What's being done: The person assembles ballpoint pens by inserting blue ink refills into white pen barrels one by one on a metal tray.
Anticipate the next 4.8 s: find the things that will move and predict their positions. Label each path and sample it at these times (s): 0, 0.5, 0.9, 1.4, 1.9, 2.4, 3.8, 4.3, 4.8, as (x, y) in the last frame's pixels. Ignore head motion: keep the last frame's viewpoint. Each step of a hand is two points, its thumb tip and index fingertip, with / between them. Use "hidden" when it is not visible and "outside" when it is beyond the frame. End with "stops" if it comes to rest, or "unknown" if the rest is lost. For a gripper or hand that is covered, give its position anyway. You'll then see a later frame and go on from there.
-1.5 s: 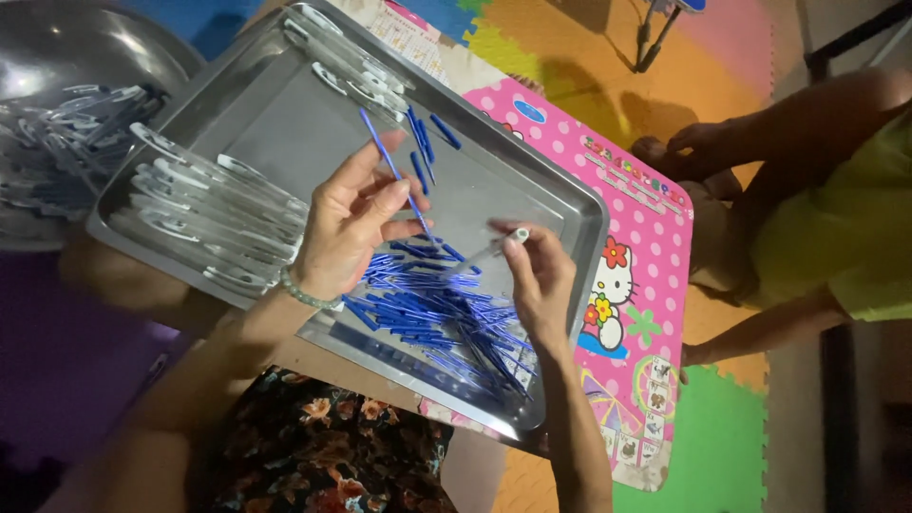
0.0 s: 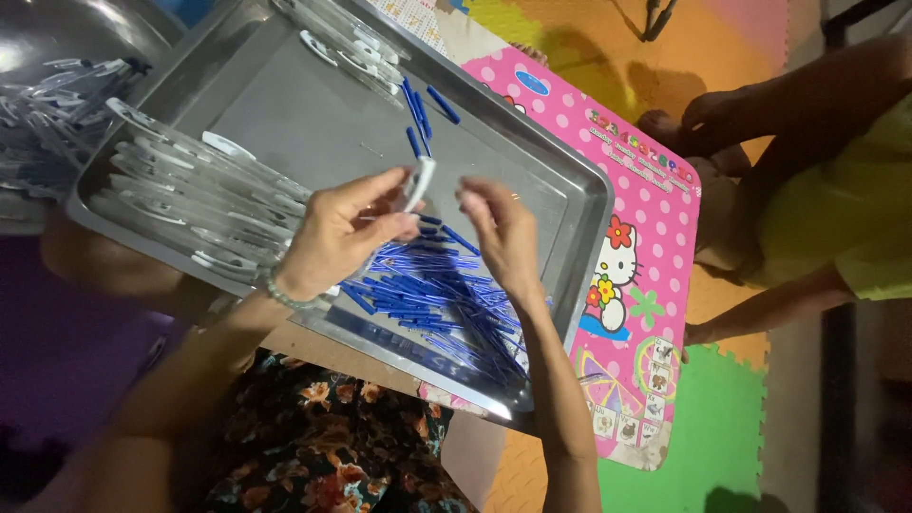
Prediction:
clear pen barrel with white clip: (408, 201) (421, 201) (431, 215) (448, 220) (429, 213) (452, 234) (464, 253) (465, 251) (458, 249)
blue pen plunger: hidden hidden hidden hidden hidden (544, 204) (525, 224) (509, 230) (507, 227)
blue ink refill: hidden hidden (487, 240) (511, 237) hidden hidden hidden hidden hidden
left hand: (414, 222)/(416, 172) (420, 213)/(435, 179) (433, 224)/(450, 193) (447, 233)/(466, 208) (428, 223)/(446, 196) (450, 239)/(474, 210) (463, 254)/(493, 237) (463, 248)/(495, 235) (459, 263)/(485, 237)
right hand: (466, 195)/(464, 179) (448, 259)/(448, 241) (491, 248)/(488, 242) (525, 234)/(552, 220) (464, 227)/(466, 214) (540, 206)/(572, 176) (509, 227)/(538, 201) (516, 221)/(503, 212) (532, 229)/(514, 235)

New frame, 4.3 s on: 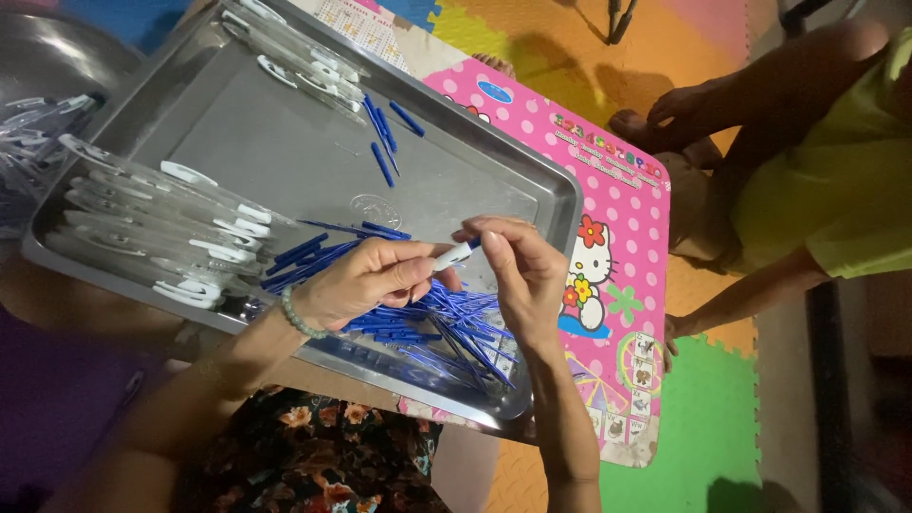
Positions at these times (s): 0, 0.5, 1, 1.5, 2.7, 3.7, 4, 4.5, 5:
clear pen barrel with white clip: (435, 265) (428, 263) (436, 269) (435, 264) (433, 265) (423, 275) (416, 277) stops
blue pen plunger: (475, 242) (474, 239) (480, 249) (475, 242) (483, 242) (493, 253) (496, 252) (485, 249) (496, 256)
left hand: (433, 262)/(465, 247) (430, 277)/(456, 250) (442, 283)/(467, 259) (442, 277)/(462, 271) (438, 280)/(460, 262) (432, 293)/(460, 255) (422, 292)/(448, 256) stops
right hand: (480, 233)/(468, 225) (498, 240)/(482, 246) (488, 241)/(481, 244) (477, 252)/(476, 237) (493, 243)/(487, 233) (530, 232)/(525, 237) (537, 230)/(538, 243) (498, 247)/(498, 225) (516, 243)/(527, 241)

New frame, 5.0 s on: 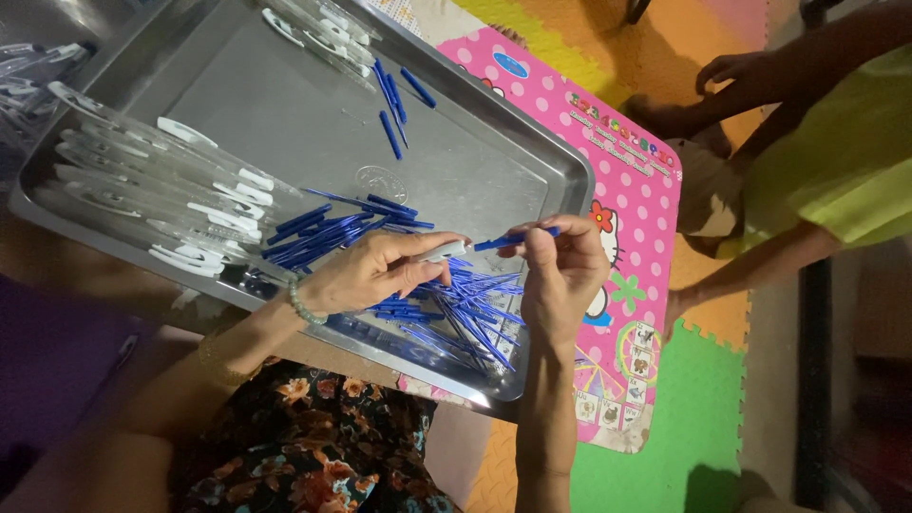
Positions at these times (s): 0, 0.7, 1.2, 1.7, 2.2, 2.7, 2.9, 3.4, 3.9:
clear pen barrel with white clip: (426, 256) (426, 259) (423, 259) (426, 261) (434, 257) (441, 258) (440, 258) (447, 268) (448, 271)
blue pen plunger: (513, 239) (495, 244) (511, 239) (498, 242) (493, 238) (498, 245) (501, 247) (506, 254) (503, 257)
left hand: (434, 270)/(463, 239) (435, 270)/(465, 241) (429, 271)/(462, 239) (439, 272)/(471, 241) (444, 264)/(470, 243) (455, 267)/(474, 247) (454, 269)/(476, 244) (457, 279)/(492, 248) (455, 281)/(492, 253)
right hand: (535, 228)/(546, 225) (496, 237)/(511, 238) (535, 229)/(542, 221) (507, 236)/(518, 226) (479, 240)/(504, 230) (488, 245)/(488, 238) (484, 246)/(476, 247) (535, 240)/(525, 246) (517, 250)/(522, 245)

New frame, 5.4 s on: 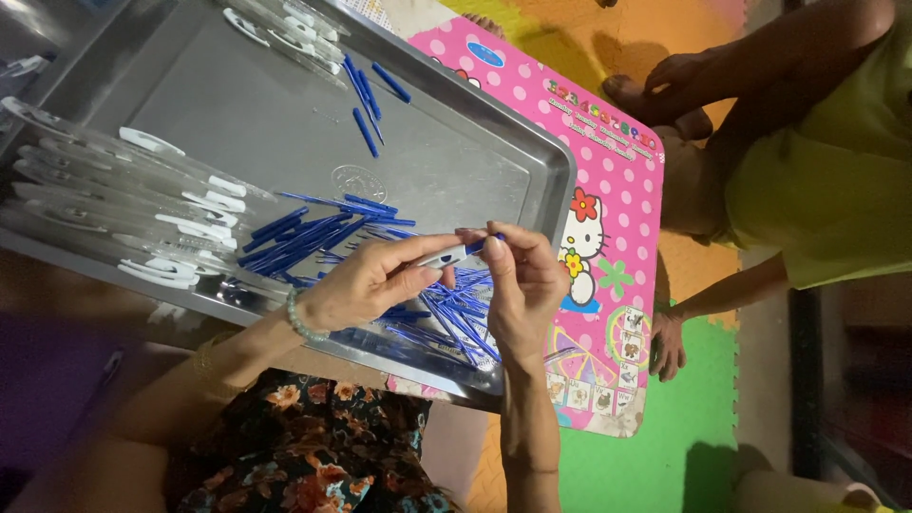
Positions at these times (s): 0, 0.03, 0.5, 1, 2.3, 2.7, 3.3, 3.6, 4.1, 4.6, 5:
blue ink refill: (314, 201) (314, 201) (314, 201) (314, 201) (314, 201) (314, 207) (422, 226) (463, 245) (478, 248) (467, 248) (434, 246)
right hand: (495, 239)/(496, 226) (497, 238)/(497, 226) (489, 237)/(489, 223) (474, 245)/(474, 240) (431, 242)/(426, 232) (362, 211)/(362, 208) (441, 237)/(443, 232) (465, 250)/(474, 241) (482, 254)/(499, 256) (479, 255)/(496, 257) (432, 252)/(454, 246)

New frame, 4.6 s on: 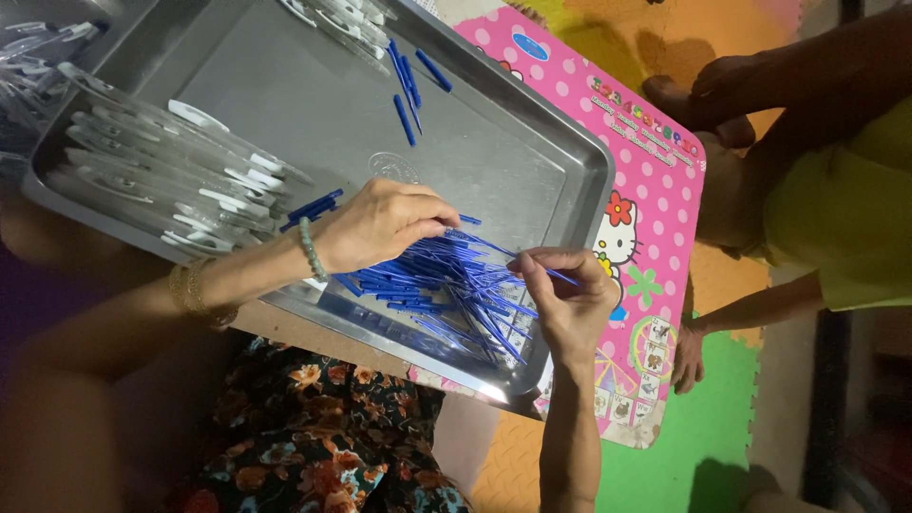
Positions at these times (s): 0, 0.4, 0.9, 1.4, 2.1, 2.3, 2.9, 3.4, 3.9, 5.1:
clear pen barrel with white clip: hidden hidden hidden (401, 186) (435, 218) (439, 221) (442, 197) (373, 189) (415, 216) (446, 250)
blue ink refill: (519, 258) (486, 253) (219, 102) (198, 51) (376, 99) (415, 118) (447, 171) hidden hidden hidden
blue pen plunger: (405, 120) (405, 120) (405, 120) (405, 120) (405, 120) (405, 120) (405, 120) (401, 115) (501, 193) (514, 222)
left hand: (443, 226)/(457, 224) (438, 244)/(454, 239) (286, 173)/(281, 153) (309, 135)/(303, 120) (416, 173)/(413, 153) (432, 178)/(433, 155) (445, 208)/(457, 166) (380, 167)/(397, 131) (423, 217)/(447, 182) (452, 251)/(481, 229)
right hand: (516, 259)/(533, 262) (469, 252)/(491, 247) (306, 172)/(301, 152) (428, 228)/(427, 213) (447, 266)/(451, 254) (439, 264)/(445, 252) (423, 253)/(432, 237) (409, 138)/(415, 123) (485, 209)/(497, 178) (528, 213)/(519, 199)

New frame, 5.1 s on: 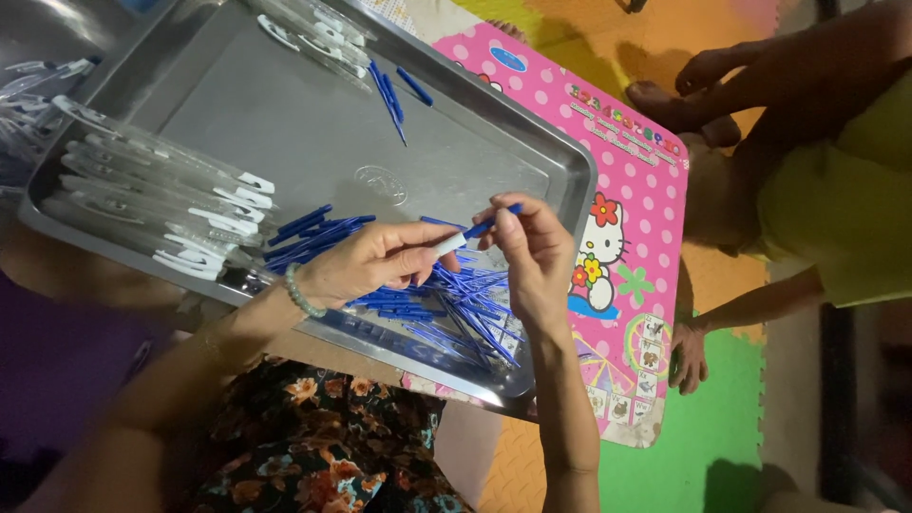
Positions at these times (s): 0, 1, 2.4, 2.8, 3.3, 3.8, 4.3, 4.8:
clear pen barrel with white clip: (430, 254) (449, 266) (314, 192) (262, 146) hidden hidden hidden hidden
blue pen plunger: (492, 221) (509, 240) (332, 166) (282, 111) hidden hidden hidden hidden
blue ink refill: (389, 107) (389, 107) (389, 107) (389, 107) (397, 112) (404, 143) (385, 195) (362, 200)
left hand: (435, 254)/(464, 231) (448, 268)/(476, 250) (308, 186)/(345, 188) (250, 160)/(277, 180) unknown
right hand: (507, 214)/(498, 201) (493, 244)/(513, 221) (344, 195)/(338, 141) (372, 188)/(396, 106) (414, 149)/(420, 130) (433, 172)/(431, 165) (441, 240)/(442, 228) (449, 241)/(447, 234)

